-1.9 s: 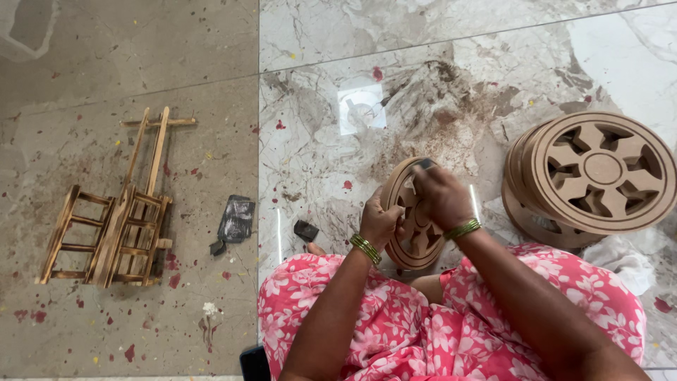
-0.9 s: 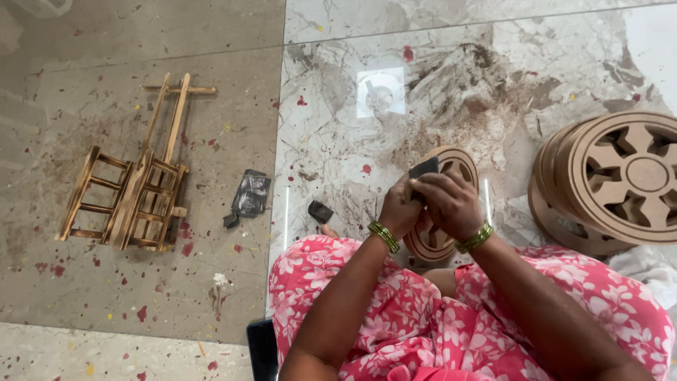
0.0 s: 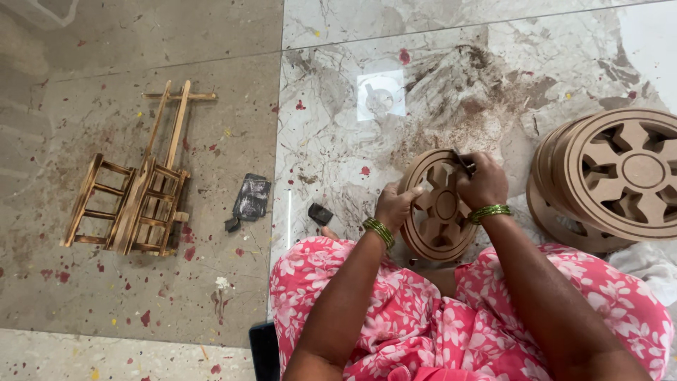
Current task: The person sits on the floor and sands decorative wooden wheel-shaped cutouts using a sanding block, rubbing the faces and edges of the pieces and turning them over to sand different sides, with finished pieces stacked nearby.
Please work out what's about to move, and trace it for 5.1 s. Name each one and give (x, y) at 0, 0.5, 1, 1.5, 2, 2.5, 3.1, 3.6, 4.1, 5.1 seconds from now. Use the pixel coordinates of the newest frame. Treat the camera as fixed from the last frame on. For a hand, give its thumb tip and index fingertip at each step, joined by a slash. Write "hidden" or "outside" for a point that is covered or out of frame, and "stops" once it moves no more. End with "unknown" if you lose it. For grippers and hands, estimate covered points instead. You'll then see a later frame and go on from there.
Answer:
carved wooden wheel cutout: (441, 205) (439, 211) (441, 208) (442, 207) (441, 206) (427, 190) (441, 203) (443, 202) (450, 205) (447, 209)
dark square sanding block: (463, 163) (443, 159) (446, 152) (452, 151) (463, 156) (469, 157) (447, 155) (455, 151) (464, 146) (425, 169)
left hand: (420, 188)/(421, 185) (419, 196)/(419, 177) (424, 197)/(421, 175) (425, 197)/(424, 174) (423, 194)/(421, 170) (399, 177)/(396, 175) (426, 199)/(420, 175) (433, 195)/(427, 167) (435, 200)/(424, 170) (435, 196)/(436, 181)
right hand: (462, 168)/(463, 161) (446, 165)/(447, 163) (448, 161)/(447, 157) (452, 163)/(454, 158) (461, 166)/(466, 169) (470, 161)/(473, 160) (443, 171)/(439, 157) (450, 160)/(452, 157) (458, 158)/(460, 150) (433, 178)/(425, 172)

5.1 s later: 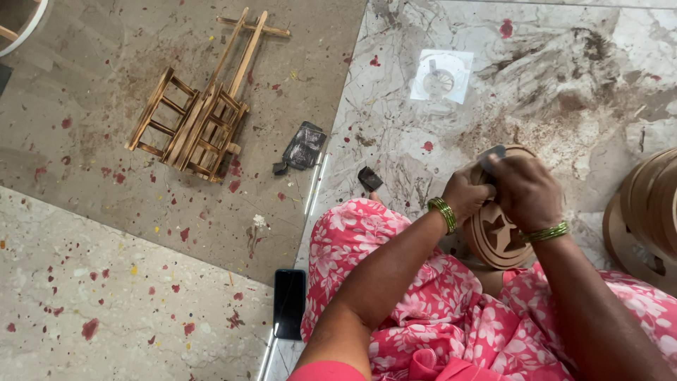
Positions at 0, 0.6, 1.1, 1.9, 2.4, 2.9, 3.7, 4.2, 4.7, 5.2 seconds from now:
carved wooden wheel cutout: (502, 207) (501, 206) (503, 205) (497, 195) (505, 200) (506, 200) (506, 187) (495, 189) (500, 201) (502, 201)
dark square sanding block: (492, 160) (514, 155) (530, 156) (548, 162) (535, 154) (513, 153) (572, 168) (560, 161) (526, 150) (524, 148)
left hand: (494, 191)/(498, 175) (490, 191)/(495, 168) (493, 191)/(498, 169) (479, 178)/(482, 172) (494, 188)/(491, 166) (494, 189)/(490, 166) (488, 175)/(485, 159) (471, 174)/(472, 167) (486, 189)/(489, 165) (488, 190)/(493, 169)
right hand: (498, 171)/(491, 163) (506, 168)/(506, 154) (523, 163)/(526, 157) (551, 165)/(551, 164) (531, 164)/(532, 151) (501, 164)/(506, 153) (575, 163)/(579, 159) (562, 162)/(565, 159) (521, 160)/(520, 152) (516, 162)/(516, 151)

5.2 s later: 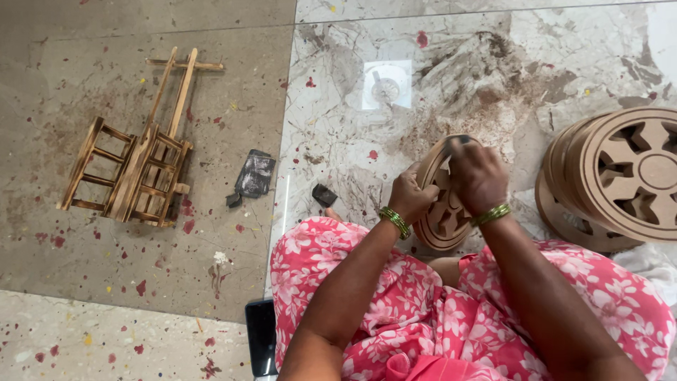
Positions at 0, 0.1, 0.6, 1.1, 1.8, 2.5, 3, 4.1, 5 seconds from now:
carved wooden wheel cutout: (449, 194) (451, 192) (438, 181) (443, 181) (438, 177) (434, 178) (433, 178) (436, 187) (441, 183)
dark square sanding block: (458, 143) (481, 150) (441, 159) (431, 166) (456, 179) (452, 182) (437, 175) (457, 186) (465, 190)
left hand: (434, 186)/(436, 166) (433, 186)/(434, 163) (407, 156)/(418, 150) (418, 161)/(422, 156) (407, 154)/(414, 148) (398, 153)/(408, 150) (397, 153)/(407, 150) (406, 151)/(417, 152) (414, 157)/(424, 157)
right hand: (455, 156)/(452, 146) (474, 153)/(478, 154) (451, 174)/(445, 159) (436, 188)/(434, 162) (451, 182)/(456, 183) (440, 199)/(449, 179) (443, 193)/(434, 184) (453, 176)/(450, 174) (465, 183)/(468, 174)

